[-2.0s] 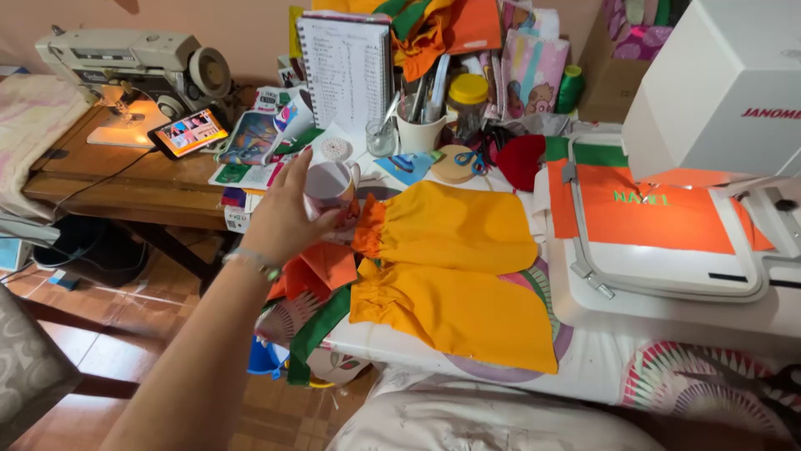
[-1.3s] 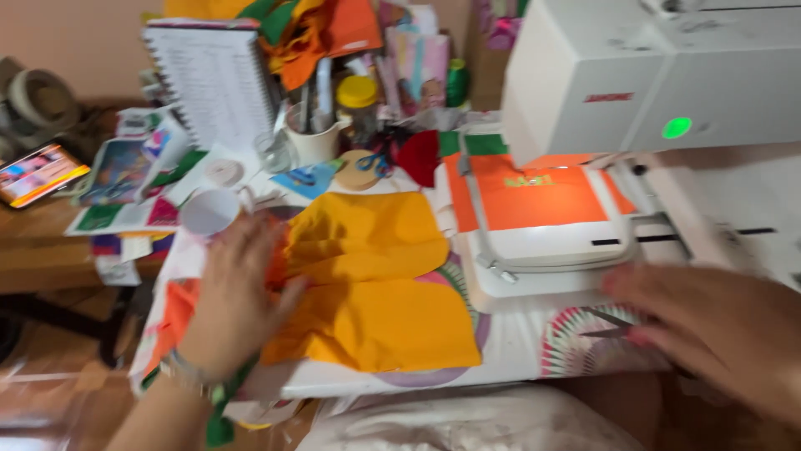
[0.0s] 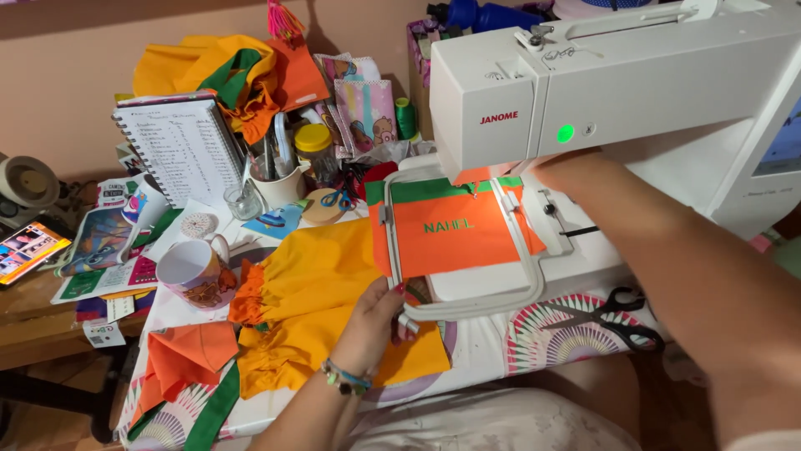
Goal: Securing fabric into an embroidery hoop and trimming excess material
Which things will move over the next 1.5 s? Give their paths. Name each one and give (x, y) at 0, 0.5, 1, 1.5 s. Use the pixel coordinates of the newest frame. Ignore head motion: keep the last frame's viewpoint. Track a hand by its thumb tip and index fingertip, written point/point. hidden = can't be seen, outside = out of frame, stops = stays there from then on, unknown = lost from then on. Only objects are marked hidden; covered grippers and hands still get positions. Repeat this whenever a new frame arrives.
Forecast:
orange and green fabric embroidered NAHEL, with white backing: (448, 227) (440, 242) (429, 251) (410, 278)
grey outer embroidery hoop with bracket: (461, 243) (446, 259) (437, 266) (416, 298)
grey inner embroidery hoop ring: (458, 239) (445, 256) (436, 264) (415, 296)
small grey hoop clip: (384, 214) (375, 225) (362, 236) (340, 264)
small grey hoop clip: (509, 200) (505, 220) (494, 228) (478, 256)
left hand: (400, 291)/(411, 299) (385, 306)/(400, 308) (374, 319)/(393, 321) (347, 358)/(361, 327)
right hand: (539, 173)/(529, 149) (575, 61)/(563, 48) (565, 140)/(555, 128) (621, 68)/(607, 63)

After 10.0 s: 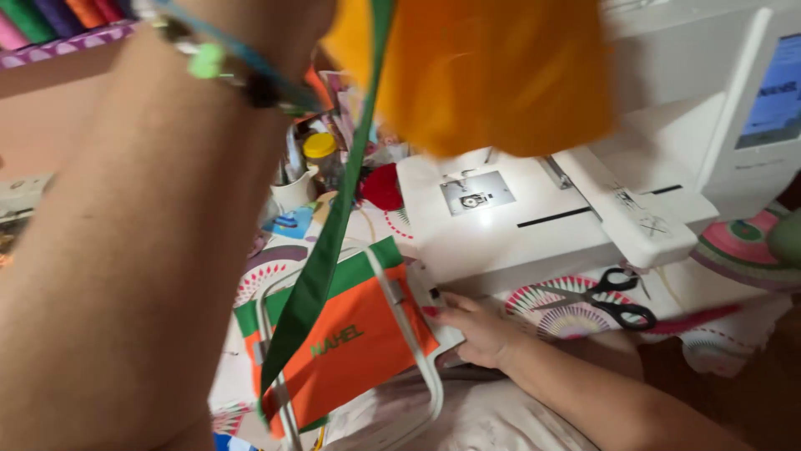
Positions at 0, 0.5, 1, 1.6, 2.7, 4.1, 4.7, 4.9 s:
orange and green fabric embroidered NAHEL, with white backing: (335, 337) (312, 308) (349, 342) (303, 298) (314, 301) stops
grey outer embroidery hoop with bracket: (350, 351) (342, 340) (360, 362) (311, 318) (306, 319) (322, 317) stops
grey inner embroidery hoop ring: (348, 348) (341, 337) (356, 360) (304, 319) (300, 318) (322, 315) stops
bunch of yellow and orange fabric pieces with green strap: (471, 223) (633, 179) (489, 201) stops
small grey hoop clip: (260, 353) (260, 343) (237, 328) (209, 308) (240, 305) (247, 291) (306, 260) (326, 250)
small grey hoop clip: (394, 292) hidden hidden (359, 257) (338, 280) (363, 263) (382, 245) (382, 245)
right hand: (426, 308)/(422, 306) (434, 319)/(426, 309) (444, 322)/(430, 298) (396, 313)/(385, 277) (404, 358)/(388, 297) (365, 265)/(382, 267) (324, 369)/(329, 349) (329, 404)/(328, 374)

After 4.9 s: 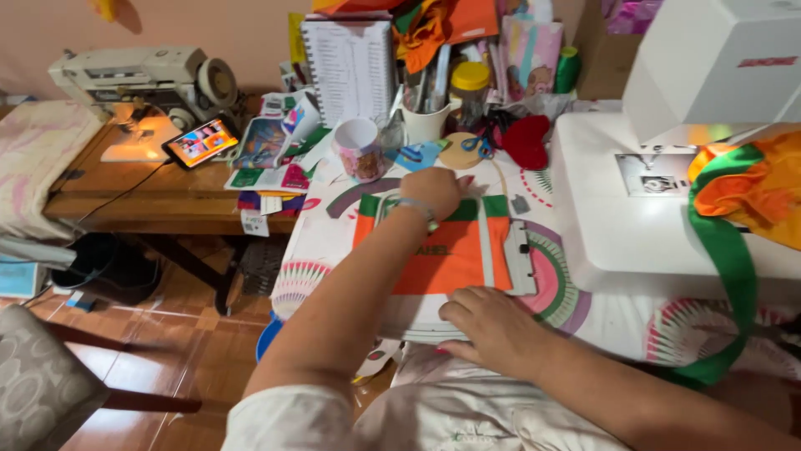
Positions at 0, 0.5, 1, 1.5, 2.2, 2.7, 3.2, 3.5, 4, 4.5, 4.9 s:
grey inner embroidery hoop ring: (438, 263) (438, 263) (438, 263) (438, 263) (436, 256) (432, 256) (436, 260) (437, 254) (438, 256) (456, 247) (562, 229)
small grey hoop clip: (460, 192) (522, 178) (507, 181) stops
left hand: (469, 173)/(449, 188) (523, 160)/(499, 170) (369, 224)/(372, 199) (371, 226)/(376, 204) (371, 230)/(377, 205) (365, 224)/(367, 197) (381, 300)/(390, 315) (385, 299)/(398, 314) (371, 296)/(385, 312) (376, 230)/(377, 202) (381, 231)/(382, 210)
right hand: (442, 350)/(447, 321) (443, 346)/(453, 315) (416, 342)/(424, 314) (397, 329)/(423, 317) (396, 332)/(430, 325) (403, 332)/(433, 314) (404, 328)/(435, 318) (405, 328)/(431, 321) (412, 336)/(424, 324) (434, 309)/(430, 296) (554, 309)/(546, 292)

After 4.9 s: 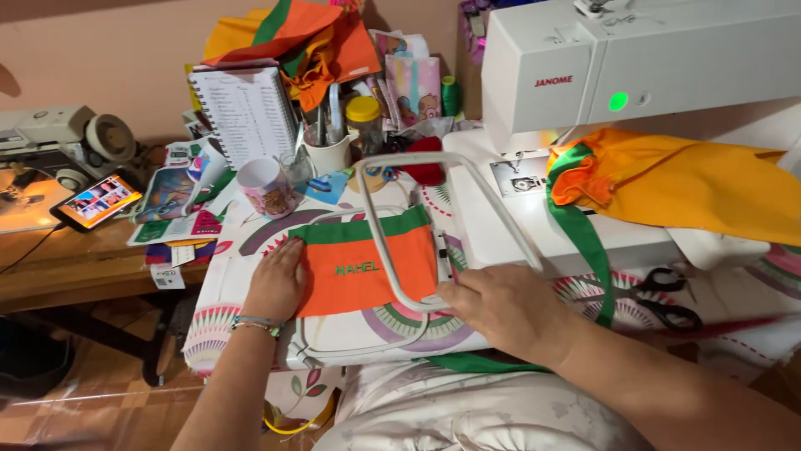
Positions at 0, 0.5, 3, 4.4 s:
grey inner embroidery hoop ring: (444, 232) (490, 244) (515, 190) (515, 190)
left hand: (302, 262)/(301, 241) (382, 146)/(382, 137) (373, 416)/(410, 387) (301, 264)/(276, 282)
right hand: (451, 306)/(442, 291) (484, 328)/(474, 296) (444, 336)/(423, 303) (594, 363)/(577, 360)

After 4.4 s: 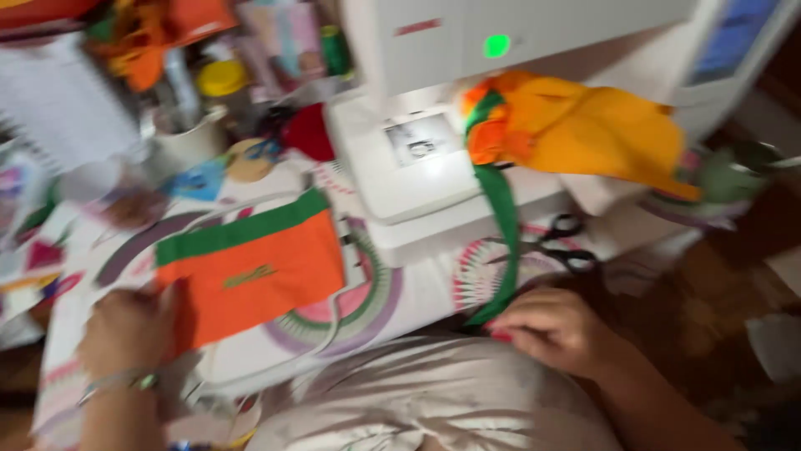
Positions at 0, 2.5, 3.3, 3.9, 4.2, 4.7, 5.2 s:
orange and green fabric embroidered NAHEL, with white backing: (249, 272) (289, 245) (270, 245) (272, 251) (271, 249) (270, 255) (276, 247)
large black-handled scissors: (544, 246) hidden (324, 316) (321, 305) (321, 303) (337, 315) (304, 295)
left hand: (178, 284)/(154, 309) (239, 260)/(235, 243) (236, 266)/(253, 235) (242, 277)/(251, 245) (241, 278)/(251, 247) (246, 283)/(255, 259) (253, 283)/(266, 247)

